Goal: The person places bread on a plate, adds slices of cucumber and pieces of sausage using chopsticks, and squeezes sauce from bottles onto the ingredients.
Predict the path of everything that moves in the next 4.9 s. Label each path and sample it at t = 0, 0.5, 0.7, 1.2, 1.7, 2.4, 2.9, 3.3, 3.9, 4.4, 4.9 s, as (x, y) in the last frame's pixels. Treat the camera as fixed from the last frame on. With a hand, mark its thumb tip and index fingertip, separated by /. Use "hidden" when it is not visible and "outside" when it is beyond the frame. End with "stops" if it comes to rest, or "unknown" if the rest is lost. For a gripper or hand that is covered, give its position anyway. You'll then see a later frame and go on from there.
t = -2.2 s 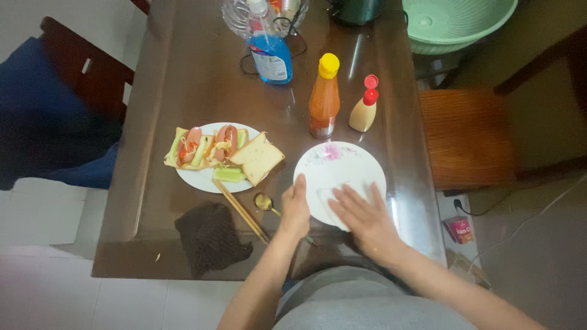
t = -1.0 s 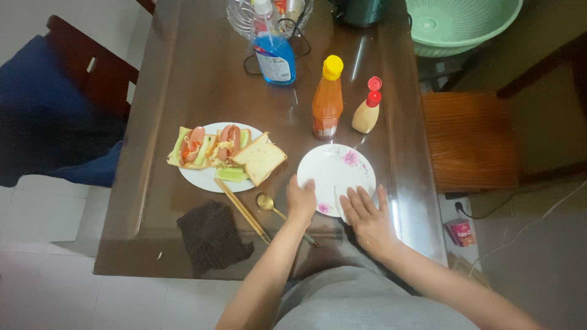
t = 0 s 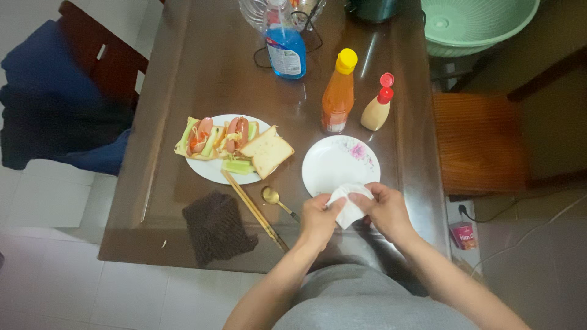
white paper napkin: (349, 204) (335, 212) (308, 209) (290, 204) (284, 184) stops
gold spoon with dark handle: (288, 210) (288, 210) (288, 210) (288, 210) (298, 216) (318, 218) (383, 199) (331, 211) (279, 204) (277, 207) (273, 203)
pair of wooden chopsticks: (256, 212) (256, 212) (256, 212) (256, 212) (256, 212) (256, 212) (256, 212) (256, 212) (258, 224) (260, 220) (262, 220)
left hand: (343, 200)/(344, 201) (326, 211)/(320, 200) (293, 210)/(281, 203) (276, 209)/(266, 200) (289, 209)/(290, 195) (278, 208)/(278, 201) (365, 223)/(369, 215) (320, 221)/(321, 211) (258, 218)/(249, 217) (258, 210)/(244, 208) (261, 209)/(251, 208)
right hand: (354, 196)/(355, 197) (345, 205)/(349, 196) (320, 203)/(322, 187) (304, 195)/(304, 190) (303, 207)/(302, 198) (340, 243)/(339, 230) (394, 225)/(399, 216) (349, 233)/(350, 221) (292, 226)/(297, 217) (294, 236)/(289, 226) (295, 213)/(293, 211)

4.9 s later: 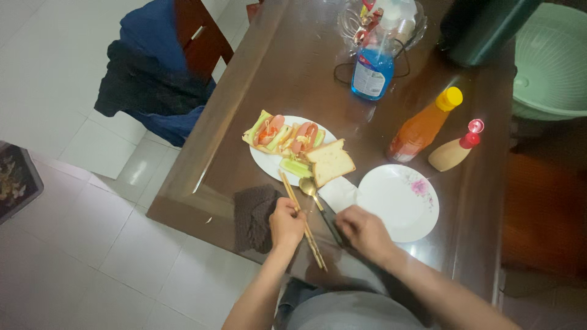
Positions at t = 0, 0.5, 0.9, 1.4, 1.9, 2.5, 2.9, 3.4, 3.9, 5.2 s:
pair of wooden chopsticks: (303, 221) (296, 222) (296, 215) (296, 215) (296, 215) (302, 218) (318, 220) (323, 206) (310, 221) (311, 225)
slice of white bread: (331, 163) (331, 163) (329, 167) (391, 194) (396, 200) stops
cucumber slice: (294, 170) (294, 170) (294, 170) (294, 170) (294, 170) (294, 170) (294, 170) (294, 170) (294, 170) (330, 186)
left hand: (304, 210)/(294, 206) (300, 205)/(294, 201) (316, 185)/(310, 179) (369, 201)/(369, 196) (369, 202)/(371, 198) (306, 216)/(292, 215) (314, 213)/(314, 212) (281, 185)/(282, 184) (280, 163)/(276, 160) (308, 180)/(305, 179)
right hand: (342, 224)/(340, 221) (355, 171)/(355, 168) (355, 174)/(354, 172) (413, 213)/(412, 213) (414, 220)/(418, 217) (333, 247)/(328, 241) (333, 243)/(322, 218) (323, 214)/(321, 206) (321, 255)/(312, 243) (347, 195)/(344, 181)

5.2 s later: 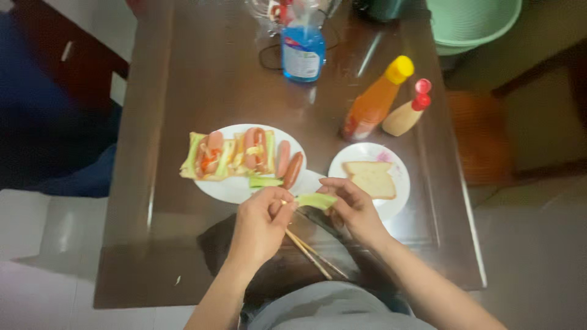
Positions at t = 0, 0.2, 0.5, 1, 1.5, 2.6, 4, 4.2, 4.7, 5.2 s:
cucumber slice: (316, 200) (348, 196) (385, 188) (382, 184) stops
cucumber slice: (266, 182) (266, 182) (266, 182) (266, 182) (272, 179) (285, 190) (368, 168) (378, 169) stops
left hand: (292, 204)/(288, 203) (328, 203)/(324, 201) (369, 191)/(363, 188) (349, 186)/(343, 185) (259, 186)/(254, 188) (265, 186)/(258, 179) (344, 192)/(342, 182) (323, 199)/(317, 188) (318, 206)/(315, 194) (304, 196)/(302, 189)
right hand: (333, 200)/(325, 185) (372, 195)/(366, 192) (404, 186)/(400, 187) (390, 175)/(390, 165) (287, 189)/(285, 182) (303, 189)/(305, 184) (368, 166)/(365, 151) (334, 157)/(331, 140) (319, 184)/(315, 180) (314, 159)/(311, 155)

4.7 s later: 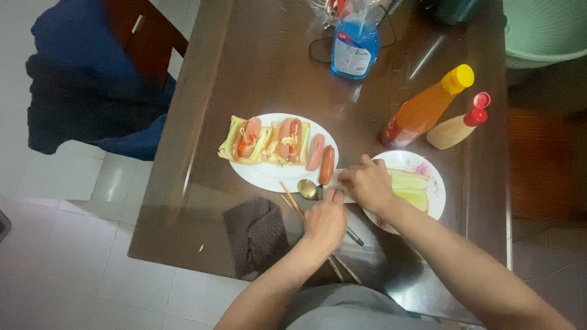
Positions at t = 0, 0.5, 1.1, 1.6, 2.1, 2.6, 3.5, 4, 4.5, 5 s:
sausage half: (327, 165) (326, 163) (342, 162) (413, 182) (401, 186) stops
sausage half: (316, 152) (316, 152) (316, 152) (316, 152) (316, 152) (318, 153) (353, 155) (416, 182) (425, 186) (417, 194)
left hand: (340, 208)/(339, 195) (327, 195)/(326, 188) (335, 171)/(327, 137) (398, 205)/(396, 204) (395, 212)/(392, 204) (323, 177)/(321, 140) (357, 182)/(355, 167) (405, 200)/(404, 192) (385, 197)/(382, 167) (352, 222)/(347, 207)
right hand: (345, 185)/(342, 181) (345, 160)/(342, 155) (355, 153)/(349, 143) (426, 161)/(423, 159) (406, 166)/(408, 159) (333, 138)/(327, 132) (373, 165)/(378, 160) (426, 201)/(425, 202) (419, 207)/(429, 198) (349, 195)/(351, 178)

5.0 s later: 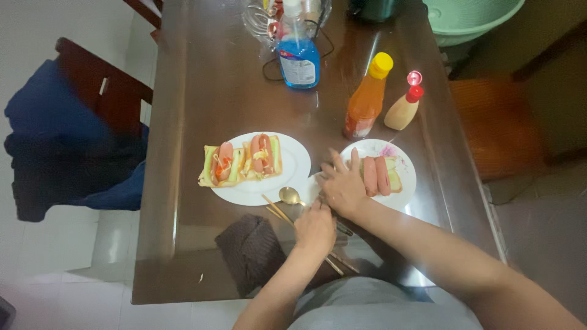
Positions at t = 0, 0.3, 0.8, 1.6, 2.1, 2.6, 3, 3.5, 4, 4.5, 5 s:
gold spoon with dark handle: (308, 208) (308, 208) (308, 208) (308, 208) (304, 211) (310, 210) (405, 202) (411, 198) (407, 201) stops
pair of wooden chopsticks: (308, 235) (308, 235) (308, 235) (306, 236) (304, 231) (297, 229) (295, 230) (291, 227) (292, 225) (289, 230) (289, 230)
small mayonnaise bottle with red cap: (403, 110) (403, 110) (403, 110) (403, 110) (403, 110) (403, 110) (403, 110) (403, 110) (403, 110) (430, 154) (407, 183)
left hand: (333, 219)/(325, 207) (332, 214)/(324, 210) (321, 209)/(320, 205) (305, 242)/(300, 241) (303, 233)/(296, 231) (303, 227)/(290, 223) (302, 225)/(284, 219) (304, 224)/(280, 214) (331, 215)/(308, 202) (447, 189)/(409, 172) (398, 181)/(402, 176)
right hand: (323, 195)/(321, 179) (321, 193)/(324, 190) (322, 191)/(322, 186) (321, 255)/(325, 243) (315, 252)/(319, 245) (328, 227)/(327, 218) (407, 230)/(412, 222) (416, 221)/(425, 214) (414, 150)/(427, 127) (418, 162)/(415, 143) (419, 191)/(396, 169)

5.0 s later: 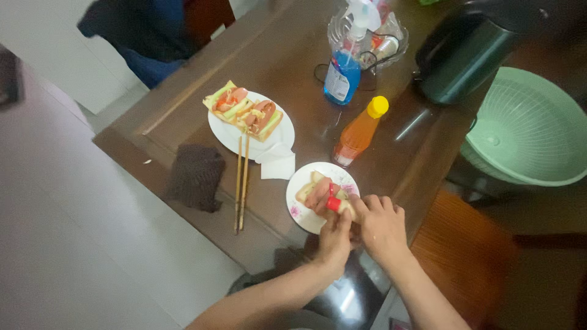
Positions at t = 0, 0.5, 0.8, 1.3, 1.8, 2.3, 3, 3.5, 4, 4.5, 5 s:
small mayonnaise bottle with red cap: (349, 211) (348, 202) (339, 209) (338, 200) (327, 208) (335, 205) (393, 163) stops
orange chili sauce bottle with yellow cap: (358, 134) (358, 134) (358, 134) (358, 134) (358, 134) (358, 134) (358, 134) (360, 131) (365, 175) (354, 264) (347, 271)
left hand: (346, 210)/(354, 213) (352, 208)/(352, 205) (346, 217)/(348, 220) (341, 205)/(348, 212) (331, 218)/(339, 219) (339, 214)/(342, 216) (394, 187)/(388, 162) (364, 148)/(358, 115) (369, 208)/(359, 168) (365, 290)/(348, 252) (363, 288)/(347, 260)
right hand: (353, 227)/(351, 197) (356, 217)/(359, 194) (347, 227)/(352, 200) (342, 223)/(349, 199) (331, 231)/(343, 201) (338, 228)/(351, 199) (384, 167)/(393, 160) (381, 116)/(407, 92) (416, 156)/(419, 143) (376, 215)/(389, 194) (359, 191)/(365, 180)

